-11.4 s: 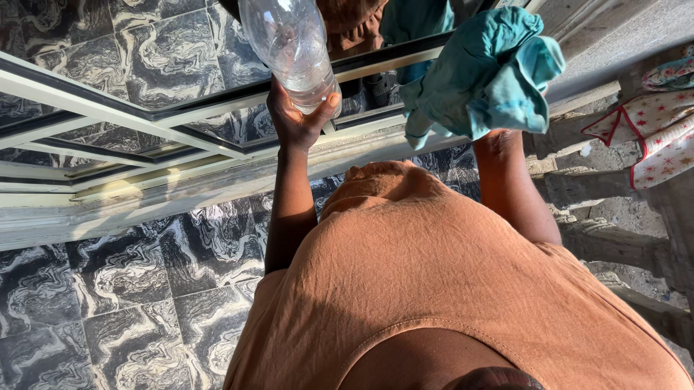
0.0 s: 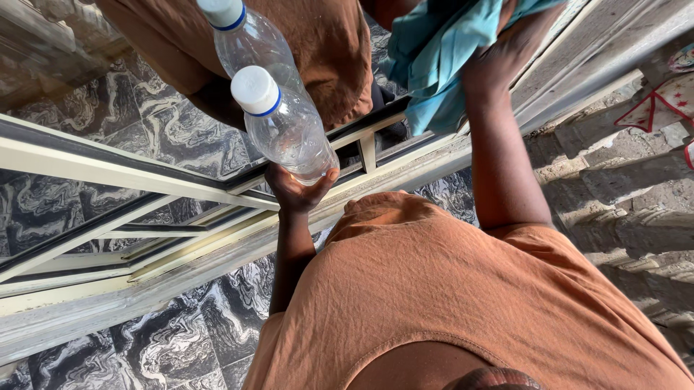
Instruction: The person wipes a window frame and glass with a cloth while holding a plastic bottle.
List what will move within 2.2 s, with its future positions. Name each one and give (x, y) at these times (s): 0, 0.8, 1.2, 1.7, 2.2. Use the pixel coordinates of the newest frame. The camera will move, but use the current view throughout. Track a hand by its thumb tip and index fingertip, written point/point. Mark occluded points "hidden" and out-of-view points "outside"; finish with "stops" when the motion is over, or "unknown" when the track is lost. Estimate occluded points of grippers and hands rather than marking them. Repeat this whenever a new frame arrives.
teal cloth: (447, 60) (430, 73) (420, 82) (457, 65) (423, 104)

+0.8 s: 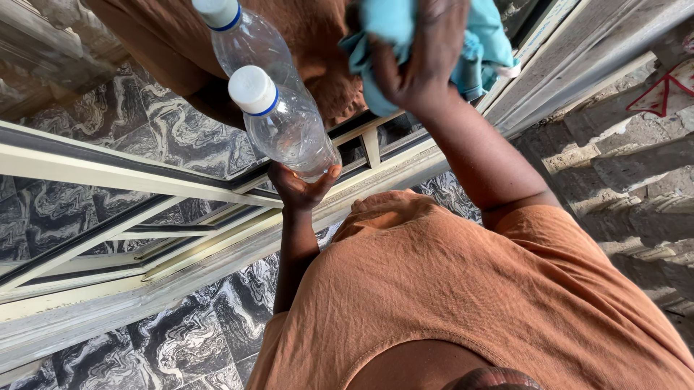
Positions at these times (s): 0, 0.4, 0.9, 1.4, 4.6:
clear plastic bottle with white cap: (285, 126) (281, 126) (279, 125) (281, 120) (285, 100)
teal cloth: (430, 66) (420, 75) (457, 57) (424, 98) outside
left hand: (337, 168)/(304, 132) (333, 167)/(295, 130) (332, 169)/(296, 130) (333, 165)/(296, 126) (342, 145)/(295, 116)

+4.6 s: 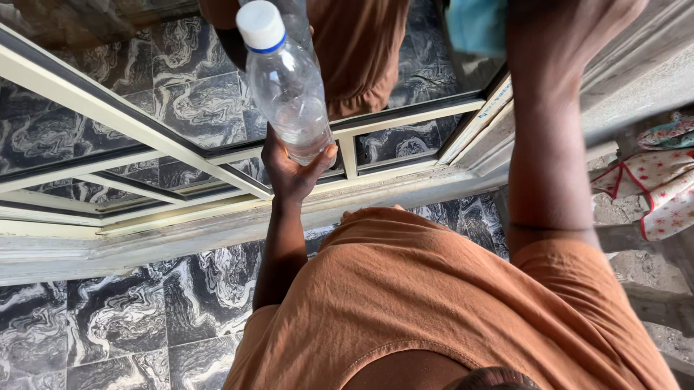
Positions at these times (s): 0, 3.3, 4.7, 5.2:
clear plastic bottle with white cap: (287, 87) (262, 84) (161, 104) (160, 109)
teal cloth: (477, 26) (300, 12) hidden hidden
left hand: (333, 146)/(294, 106) (302, 143)/(259, 102) (235, 159)/(188, 109) (235, 165)/(196, 121)
right hand: (554, 5)/outside (303, 36)/(282, 22) unknown

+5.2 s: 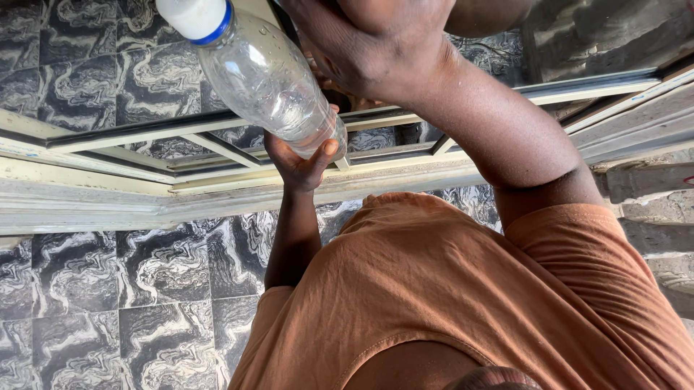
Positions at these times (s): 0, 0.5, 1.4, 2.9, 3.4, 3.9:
clear plastic bottle with white cap: (260, 78) (250, 77) (322, 87) (348, 91) stops
teal cloth: hidden (371, 49) (405, 87) (436, 64) (419, 51) (399, 35)
left hand: (332, 143)/(291, 93) (328, 143)/(287, 98) (376, 142)/(328, 102) (403, 142)/(355, 105) (403, 136)/(354, 103) (406, 135)/(358, 102)
right hand: (325, 24)/outside (344, 103)/(330, 87) (381, 138)/(372, 127) (405, 110)/(398, 102) unknown

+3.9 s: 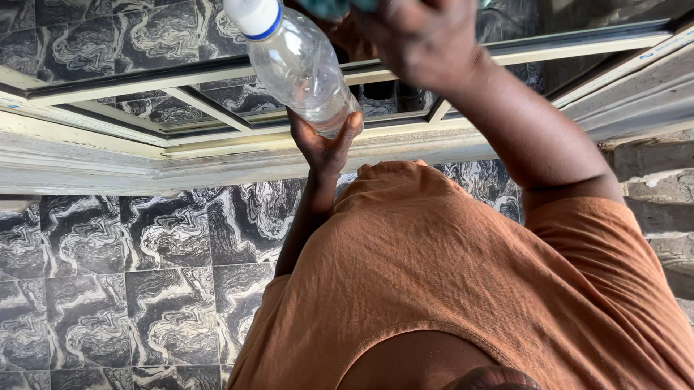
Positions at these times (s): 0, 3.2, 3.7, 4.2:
clear plastic bottle with white cap: (297, 67) (339, 56) (326, 56) (285, 70)
teal cloth: (338, 8) (483, 3) outside outside
left hand: (356, 117)/(307, 80) (395, 94)/(345, 72) (377, 95)/(326, 74) (344, 97)/(294, 83)
right hand: (380, 19)/(373, 2) (469, 49)/(438, 51) unknown

